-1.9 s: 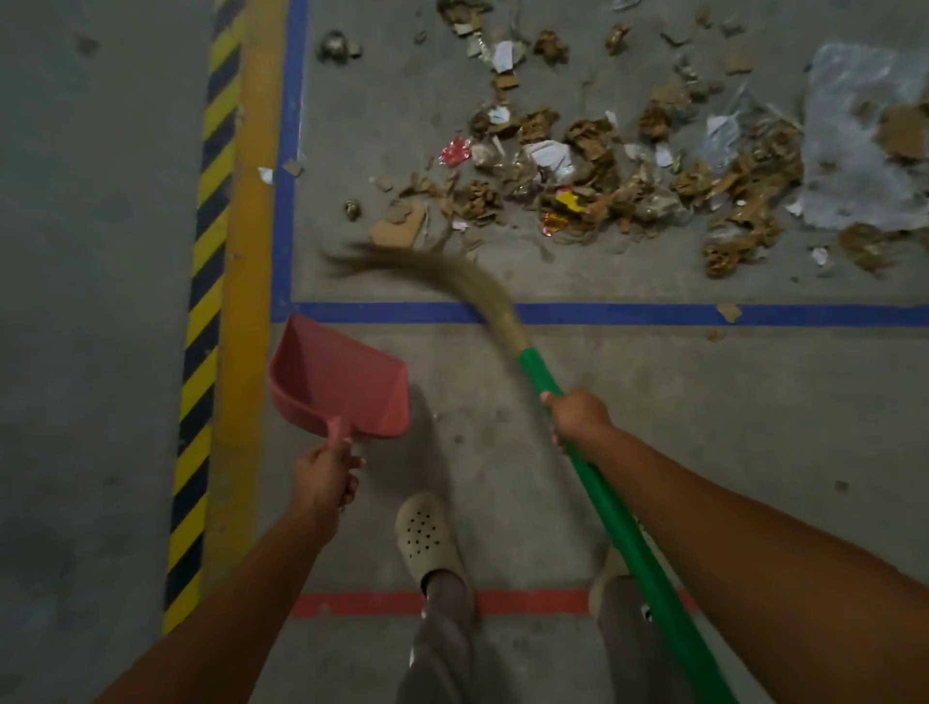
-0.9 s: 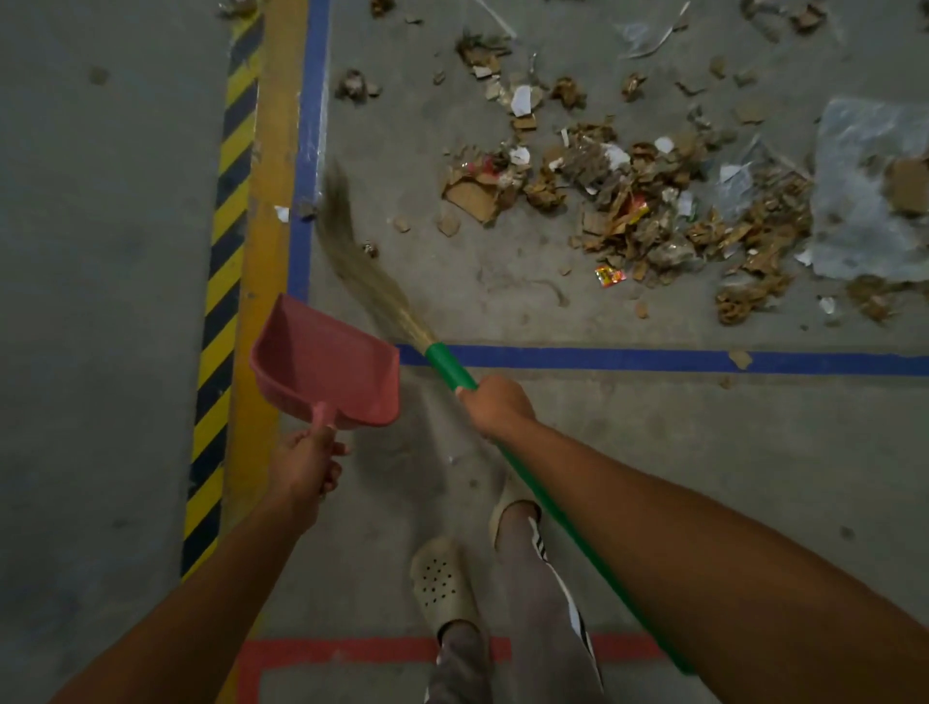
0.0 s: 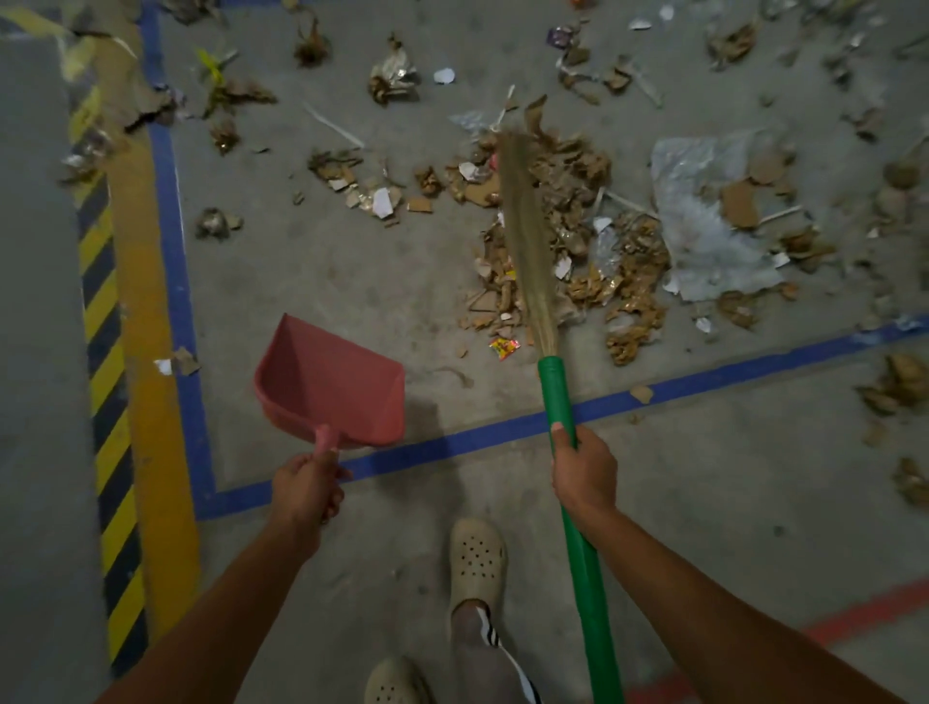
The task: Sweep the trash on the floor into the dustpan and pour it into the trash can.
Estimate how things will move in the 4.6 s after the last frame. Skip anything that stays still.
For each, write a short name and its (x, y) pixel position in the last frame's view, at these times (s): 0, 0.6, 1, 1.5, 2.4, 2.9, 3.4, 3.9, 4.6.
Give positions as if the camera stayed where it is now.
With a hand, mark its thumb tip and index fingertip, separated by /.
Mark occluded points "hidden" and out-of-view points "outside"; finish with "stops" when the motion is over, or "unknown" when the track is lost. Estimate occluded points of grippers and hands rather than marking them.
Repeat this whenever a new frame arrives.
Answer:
pink plastic dustpan: (331, 385) (303, 422) (227, 397) (16, 461) (26, 451) (152, 341) (244, 272) (101, 271) outside
grass broom with green handle: (552, 372) (543, 459) (518, 418) (202, 417) (292, 351) (346, 339) (443, 287) (257, 232) outside
pile of cardboard and paper scraps: (566, 240) (516, 265) (484, 245) (362, 243) (383, 237) (488, 216) (530, 191) (586, 239) (586, 239)
left hand: (330, 449)/(343, 472) (294, 479)/(302, 502) (216, 460)/(225, 483) (26, 516)/(38, 541) (28, 497)/(47, 525) (141, 389)/(140, 416) (230, 316)/(232, 349) (95, 316)/(102, 351) outside
right hand: (559, 422)/(555, 449) (537, 492)/(541, 522) (514, 468)/(505, 502) (219, 475)/(239, 496) (283, 395)/(299, 423) (349, 371)/(359, 396) (436, 340)/(422, 359) (255, 286)/(258, 317) outside

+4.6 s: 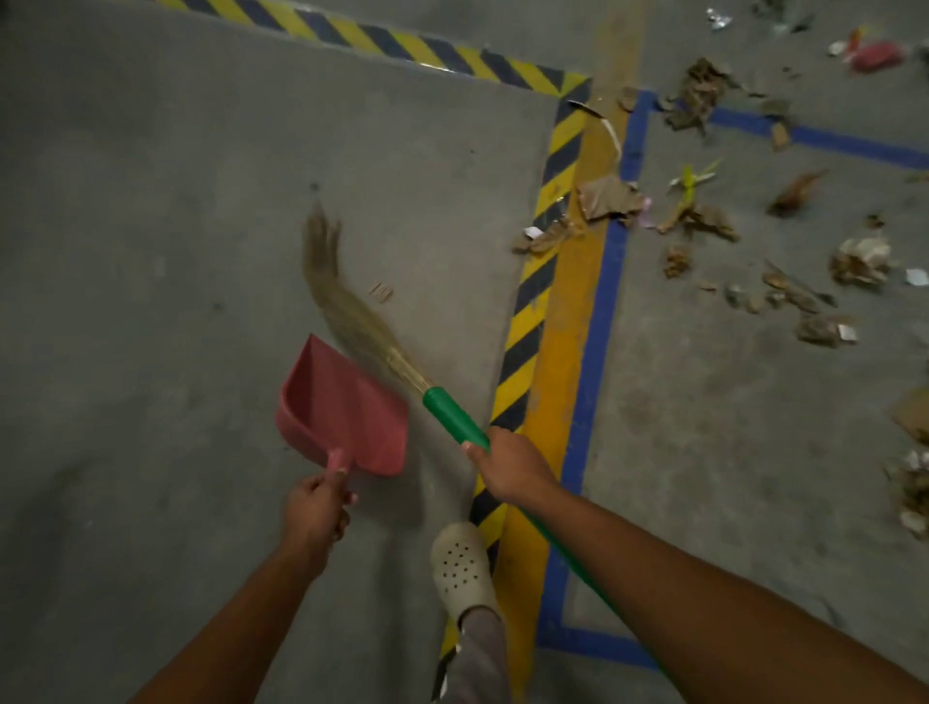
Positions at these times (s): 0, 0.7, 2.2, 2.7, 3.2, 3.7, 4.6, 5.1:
pink plastic dustpan: (343, 411) (416, 355) (769, 313) (795, 263) (619, 160) (590, 127) (613, 76) (704, 69)
grass broom with green handle: (440, 402) (604, 340) outside outside (701, 213) (771, 273) (691, 167) (895, 252)
pile of cardboard and paper scraps: (915, 472) (915, 472) outside outside outside outside outside outside
left hand: (342, 460)/(347, 487) (407, 400)/(406, 424) (740, 346)/(719, 375) (761, 306)/(744, 331) (594, 195)/(583, 228) (567, 157)/(545, 187) (595, 107)/(578, 135) (666, 108)/(663, 124)
right hand: (464, 438)/(483, 453) (596, 392)/(589, 416) (919, 509)/(889, 522) outside/(919, 457) (686, 251)/(672, 282) (745, 291)/(724, 302) (679, 191)/(674, 215) (859, 260)/(810, 282)

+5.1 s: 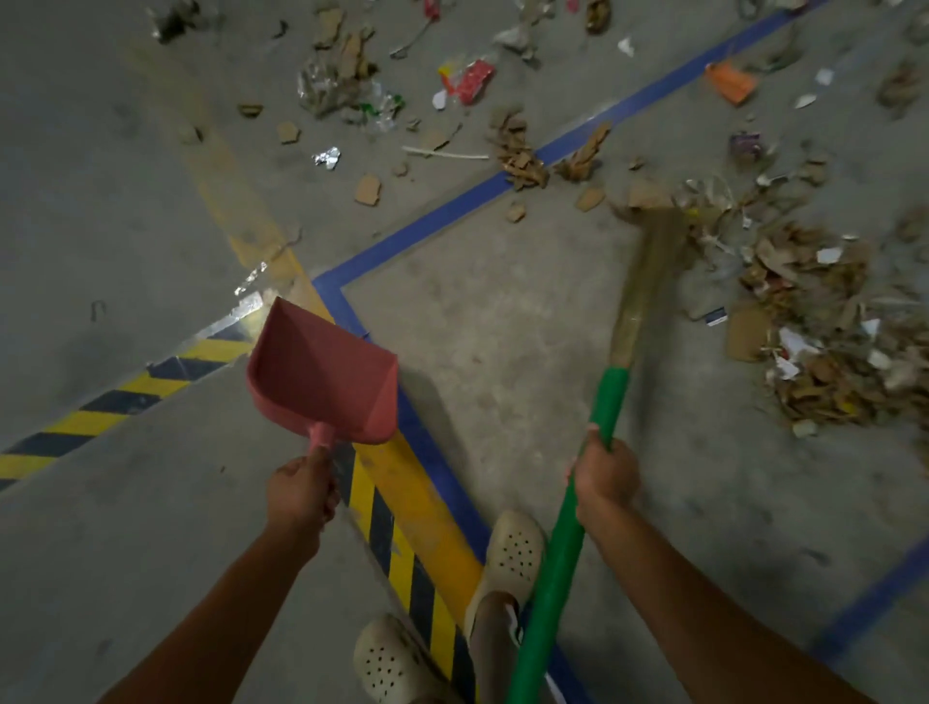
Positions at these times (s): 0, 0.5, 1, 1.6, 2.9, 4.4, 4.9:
pink plastic dustpan: (324, 377) (301, 362) (116, 326) (116, 277) (361, 119) (2, 76) (47, 16)
grass broom with green handle: (613, 382) (469, 359) (249, 329) (371, 255) (540, 230) (265, 137) (225, 33)
left hand: (324, 441)/(330, 473) (308, 421)/(320, 460) (124, 366)/(141, 414) (114, 312)/(126, 364) (341, 170)/(332, 198) outside (23, 62)/(16, 83)
right hand: (592, 421)/(575, 451) (475, 412)/(480, 444) (266, 372)/(292, 389) (359, 299)/(350, 335) (510, 261)/(494, 286) (252, 166)/(231, 172) (200, 54)/(209, 108)

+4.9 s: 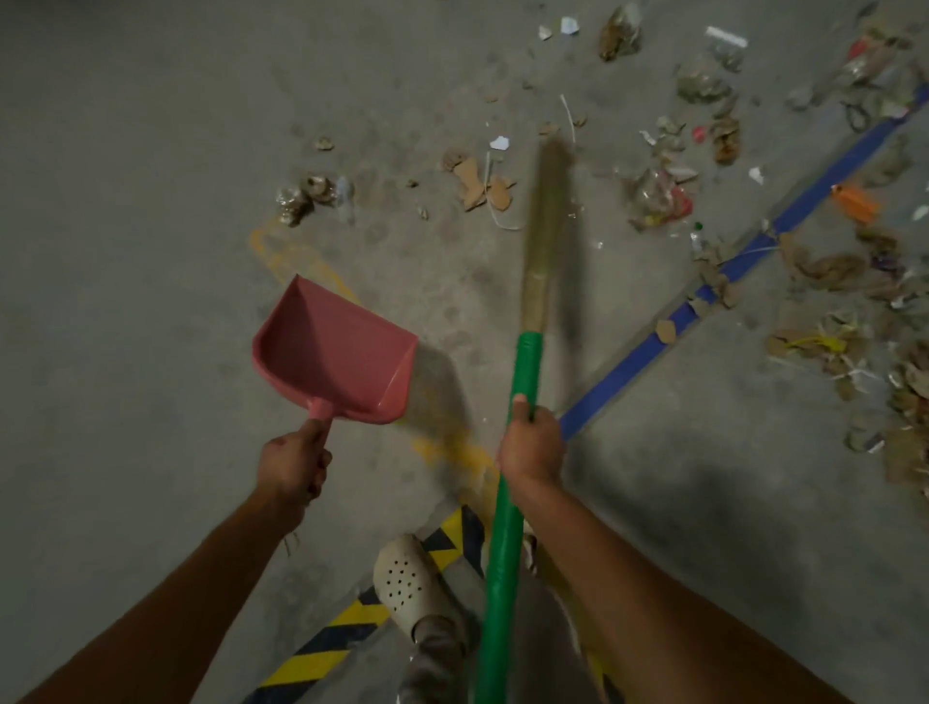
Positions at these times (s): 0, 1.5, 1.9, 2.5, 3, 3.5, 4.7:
pink plastic dustpan: (334, 354) (319, 195) (134, 208) (179, 202) (253, 209) (437, 226) (677, 293)
grass broom with green handle: (528, 348) (477, 221) (261, 239) (446, 250) (400, 263) (656, 320) (774, 369)
left hand: (321, 415)/(327, 446) (290, 254)/(302, 283) (127, 251)/(138, 286) (151, 245)/(163, 281) (229, 250)/(235, 290) (410, 262)/(404, 303) (655, 311)/(629, 345)
right hand: (522, 389)/(509, 421) (473, 279)/(464, 306) (272, 284)/(293, 309) (413, 263)/(405, 307) (396, 288)/(413, 318) (642, 350)/(612, 397) (766, 416)/(747, 442)

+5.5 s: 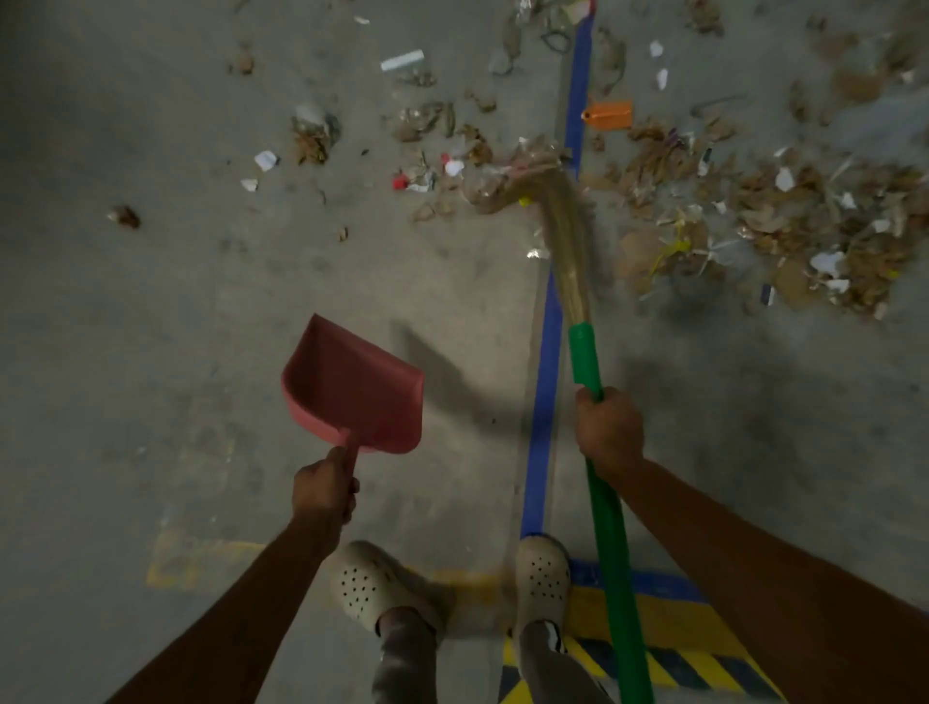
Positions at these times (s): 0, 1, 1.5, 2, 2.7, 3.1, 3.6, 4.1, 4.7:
pink plastic dustpan: (353, 389) (54, 257) (5, 272) (53, 217) (188, 209) (292, 188) (386, 181) (399, 122) (237, 98)
grass broom with green handle: (582, 340) (183, 219) (130, 283) (246, 245) (417, 275) (453, 232) (599, 265) (566, 178) (406, 167)
pile of cardboard and paper scraps: (777, 225) (777, 225) (777, 225) (777, 225) (777, 225) (777, 225) (750, 142) (709, 248) (709, 248)
left hand: (348, 434)/(358, 471) (68, 296)/(96, 342) (11, 295)/(29, 338) (42, 244)/(46, 296) (172, 233)/(159, 279) (275, 211)/(259, 260) (368, 199)/(348, 241) (367, 156)/(359, 191) (216, 115)/(207, 158)
right hand: (582, 384)/(584, 411) (208, 270)/(224, 301) (133, 301)/(166, 317) (226, 285)/(230, 310) (412, 303)/(403, 332) (447, 276)/(437, 297) (584, 289)/(566, 316) (553, 225)/(542, 251) (404, 188)/(409, 220)

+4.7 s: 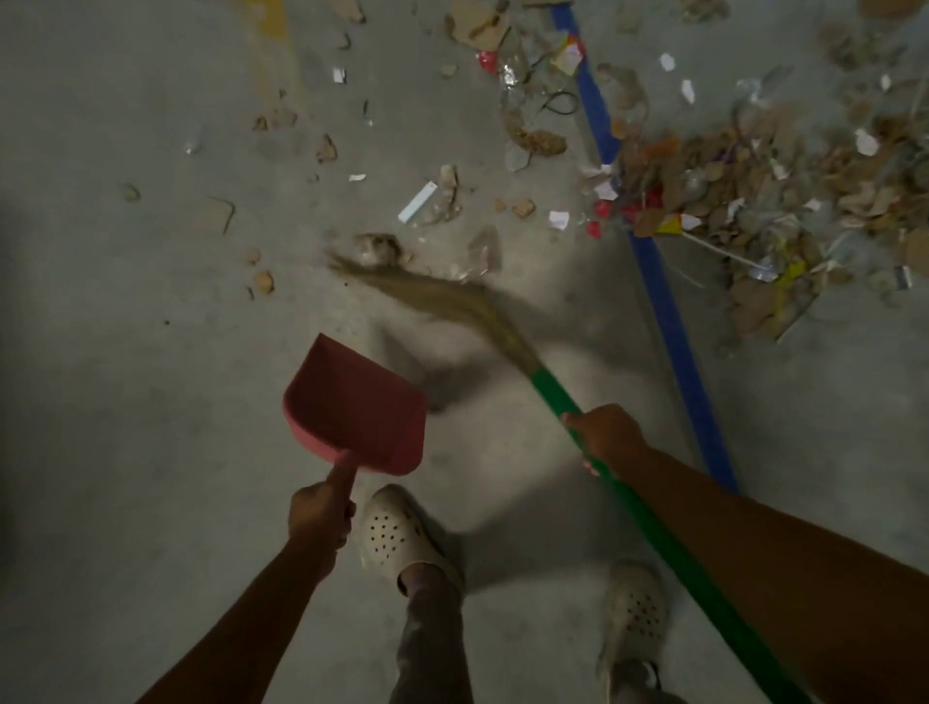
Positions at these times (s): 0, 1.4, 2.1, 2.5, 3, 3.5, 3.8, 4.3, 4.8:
pink plastic dustpan: (354, 409) (298, 302) (239, 307) (105, 346) (118, 333) (181, 308) (276, 283) (307, 237) (139, 293)
grass broom with green handle: (547, 383) (531, 226) (365, 267) (239, 335) (369, 267) (319, 304) (497, 265) (489, 221) (243, 250)
left hand: (350, 449)/(356, 493) (295, 338)/(303, 380) (234, 344)/(239, 392) (98, 382)/(105, 430) (112, 373)/(121, 409) (170, 342)/(184, 386) (265, 317)/(263, 364) (297, 272)/(299, 317) (135, 324)/(142, 364)
right hand: (564, 414)/(581, 444) (528, 265)/(530, 301) (387, 311)/(404, 340) (259, 365)/(286, 387) (370, 308)/(378, 345) (339, 335)/(360, 357) (506, 301)/(509, 334) (491, 272)/(499, 310) (263, 292)/(292, 311)

